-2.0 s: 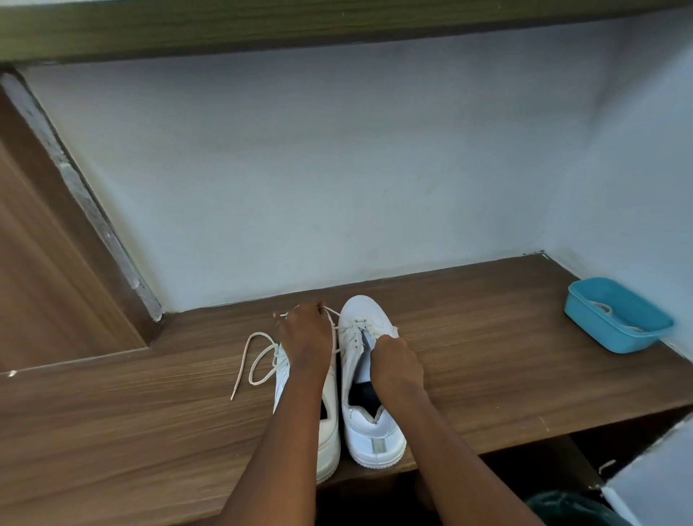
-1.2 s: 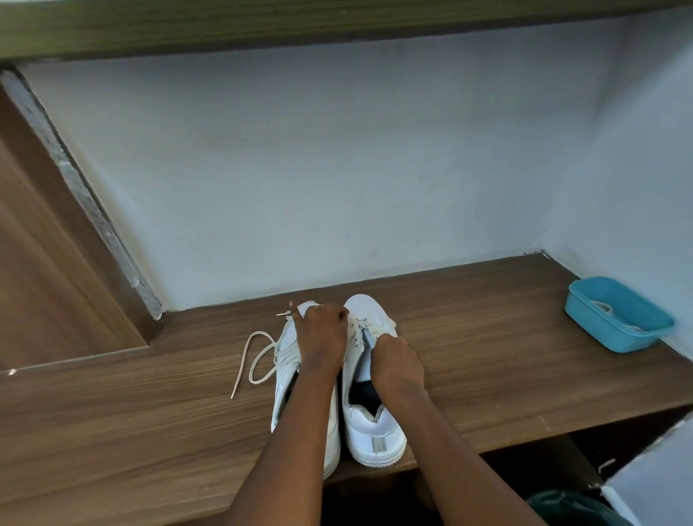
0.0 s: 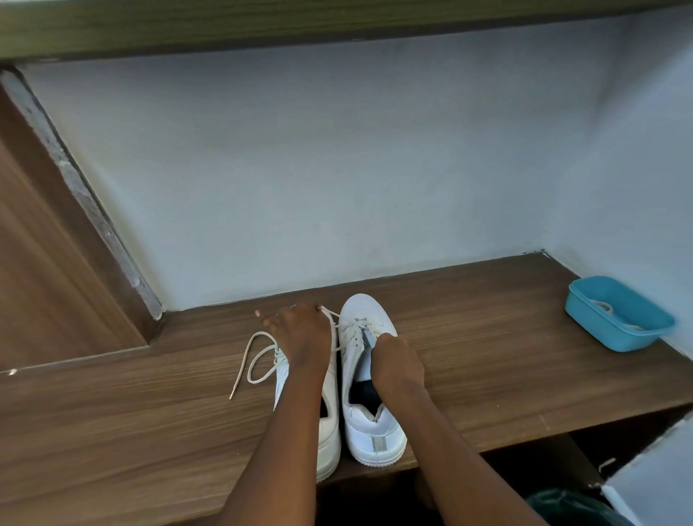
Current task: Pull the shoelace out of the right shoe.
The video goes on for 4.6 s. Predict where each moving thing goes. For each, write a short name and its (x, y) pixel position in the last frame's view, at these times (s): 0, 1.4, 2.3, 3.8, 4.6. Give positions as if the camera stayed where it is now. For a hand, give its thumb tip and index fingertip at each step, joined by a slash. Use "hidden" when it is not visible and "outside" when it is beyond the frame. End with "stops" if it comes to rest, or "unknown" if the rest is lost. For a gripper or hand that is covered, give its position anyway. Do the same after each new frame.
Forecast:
off-white shoelace: (330, 316) (356, 324) (359, 329) (344, 328) (349, 329)
left hand: (308, 306)/(313, 306) (344, 321)/(355, 308) (344, 350)/(342, 351) (353, 349)/(353, 350) (362, 347)/(353, 340)
right hand: (387, 356)/(381, 350) (388, 354)/(381, 348) (374, 320)/(373, 333) (372, 325)/(367, 311) (387, 322)/(382, 304)

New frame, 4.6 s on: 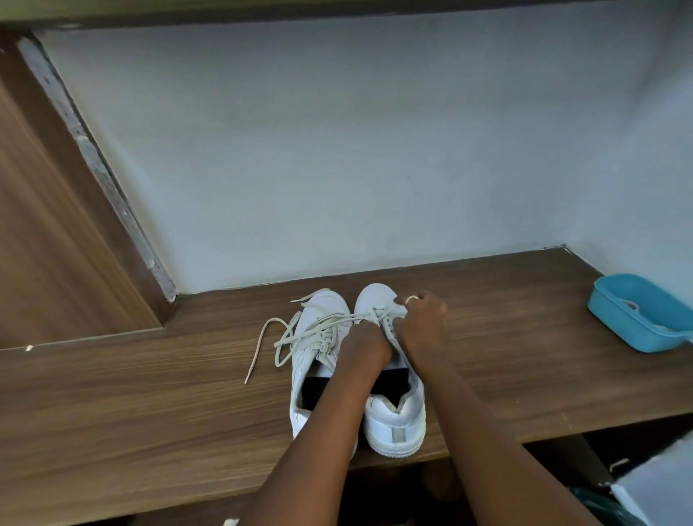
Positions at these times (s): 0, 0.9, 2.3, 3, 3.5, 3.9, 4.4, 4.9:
off-white shoelace: (366, 318) (367, 316) (387, 317) (399, 322) (419, 307) (432, 337) (424, 311) (443, 344)
left hand: (380, 336)/(370, 329) (374, 334)/(363, 324) (373, 338)/(363, 327) (374, 336)/(358, 319) (376, 329)/(356, 313) (371, 335)/(356, 315) (373, 328)/(354, 306) (378, 336)/(353, 307)
right hand: (406, 313)/(400, 294) (391, 312)/(382, 305) (430, 311)/(433, 304) (389, 313)/(385, 312) (437, 304)/(443, 298) (383, 317)/(382, 312) (445, 312)/(453, 305) (396, 316)/(397, 309)

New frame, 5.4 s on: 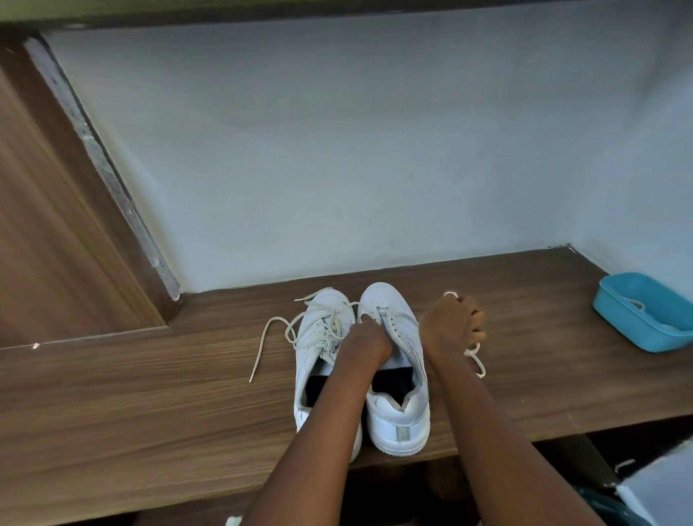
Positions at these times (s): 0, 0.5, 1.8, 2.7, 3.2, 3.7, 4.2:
right hand: (442, 311)/(444, 302) (416, 308)/(412, 303) (409, 311)/(408, 308) (405, 310)/(405, 307) (435, 309)/(437, 304) (416, 308)/(414, 302) (416, 307)/(419, 300)

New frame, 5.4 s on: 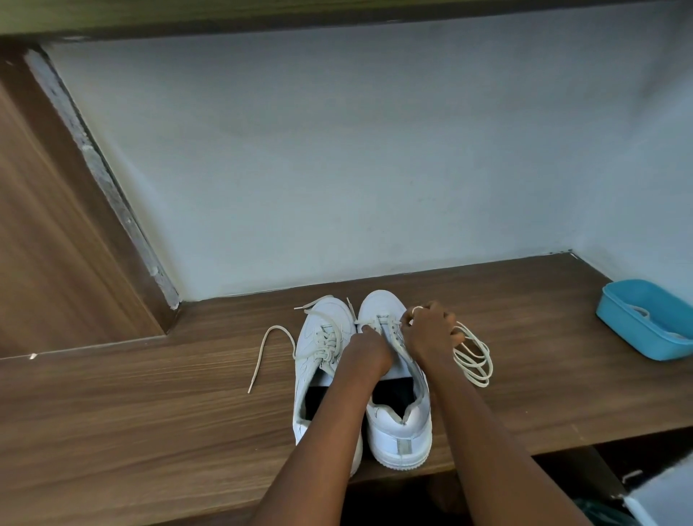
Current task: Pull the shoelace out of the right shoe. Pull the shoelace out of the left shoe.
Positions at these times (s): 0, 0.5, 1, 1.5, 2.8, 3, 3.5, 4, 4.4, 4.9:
off-white shoelace: (471, 354) (477, 362) (472, 354) (475, 357) (485, 361) (457, 343) (467, 357) (458, 363) (546, 401) outside
left hand: (379, 342)/(363, 329) (380, 340)/(364, 330) (380, 342)/(362, 327) (381, 343)/(363, 327) (382, 329)/(378, 331) (392, 316)/(396, 313) (450, 340)/(448, 340) (454, 339)/(463, 344) (543, 387)/(573, 382) outside
right hand: (406, 319)/(404, 316) (439, 321)/(442, 317) (411, 318)/(411, 314) (426, 321)/(425, 310) (444, 317)/(441, 317) (463, 320)/(462, 323) (461, 339)/(475, 333) (458, 345)/(454, 348) (541, 385)/(533, 367) outside

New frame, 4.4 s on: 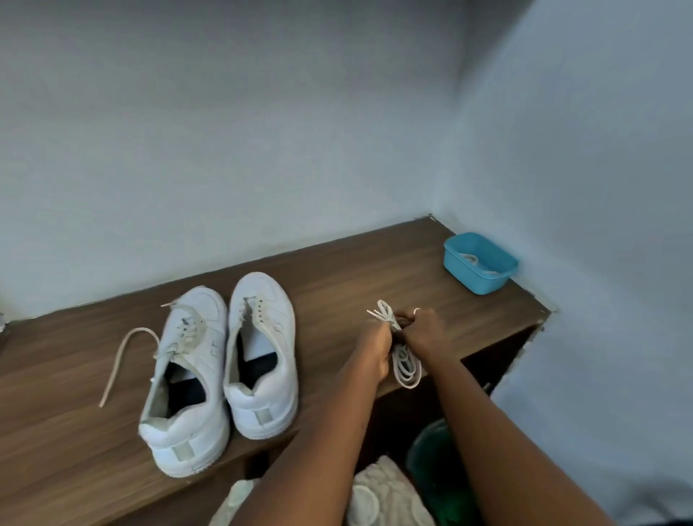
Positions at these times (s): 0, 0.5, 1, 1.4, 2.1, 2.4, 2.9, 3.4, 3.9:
white sneaker (right foot): (261, 356) (261, 356) (261, 356) (261, 356) (261, 356) (253, 358) (257, 342) (230, 346) (230, 346)
off-white shoelace: (398, 346) (505, 437) (480, 495) hidden hidden hidden hidden hidden hidden
left hand: (394, 335)/(413, 325) (485, 426)/(502, 424) (477, 437)/(492, 441) (491, 402)/(498, 393) (277, 305)/(294, 287) (180, 323)/(197, 298) (173, 355)/(182, 336) (173, 349)/(176, 345) (159, 324)/(145, 319)
right hand: (395, 333)/(390, 319) (506, 440)/(498, 424) (498, 452)/(494, 443) (501, 418)/(502, 415) (288, 301)/(280, 303) (245, 332)/(235, 312) (262, 297)/(265, 291) (199, 349)/(195, 345) (178, 360)/(177, 352)

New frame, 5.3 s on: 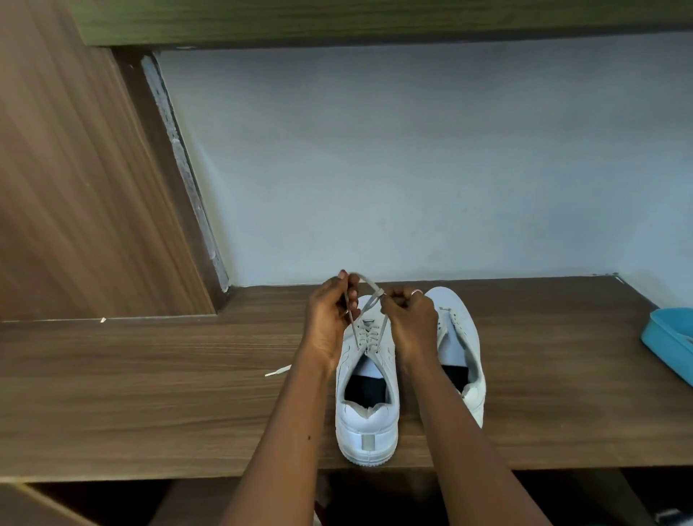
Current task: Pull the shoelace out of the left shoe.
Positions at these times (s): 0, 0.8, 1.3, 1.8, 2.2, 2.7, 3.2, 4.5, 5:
off-white shoelace: (367, 304) (364, 281) (379, 306) (394, 287) (378, 323) (373, 329) (371, 333) (372, 328) (381, 324)
left hand: (346, 273)/(361, 281) (298, 256)/(295, 236) (303, 260)/(286, 240) (351, 311)/(345, 320) (348, 339)/(333, 340) (349, 350)/(335, 335) (353, 353)/(351, 359) (361, 348)/(358, 361) (361, 349)/(355, 359)
right hand: (382, 294)/(383, 301) (418, 260)/(430, 256) (407, 223)/(423, 215) (402, 179)/(393, 167) (385, 282)/(385, 274) (371, 354)/(366, 342) (372, 342)/(375, 351) (390, 339)/(372, 322) (399, 321)/(389, 315)

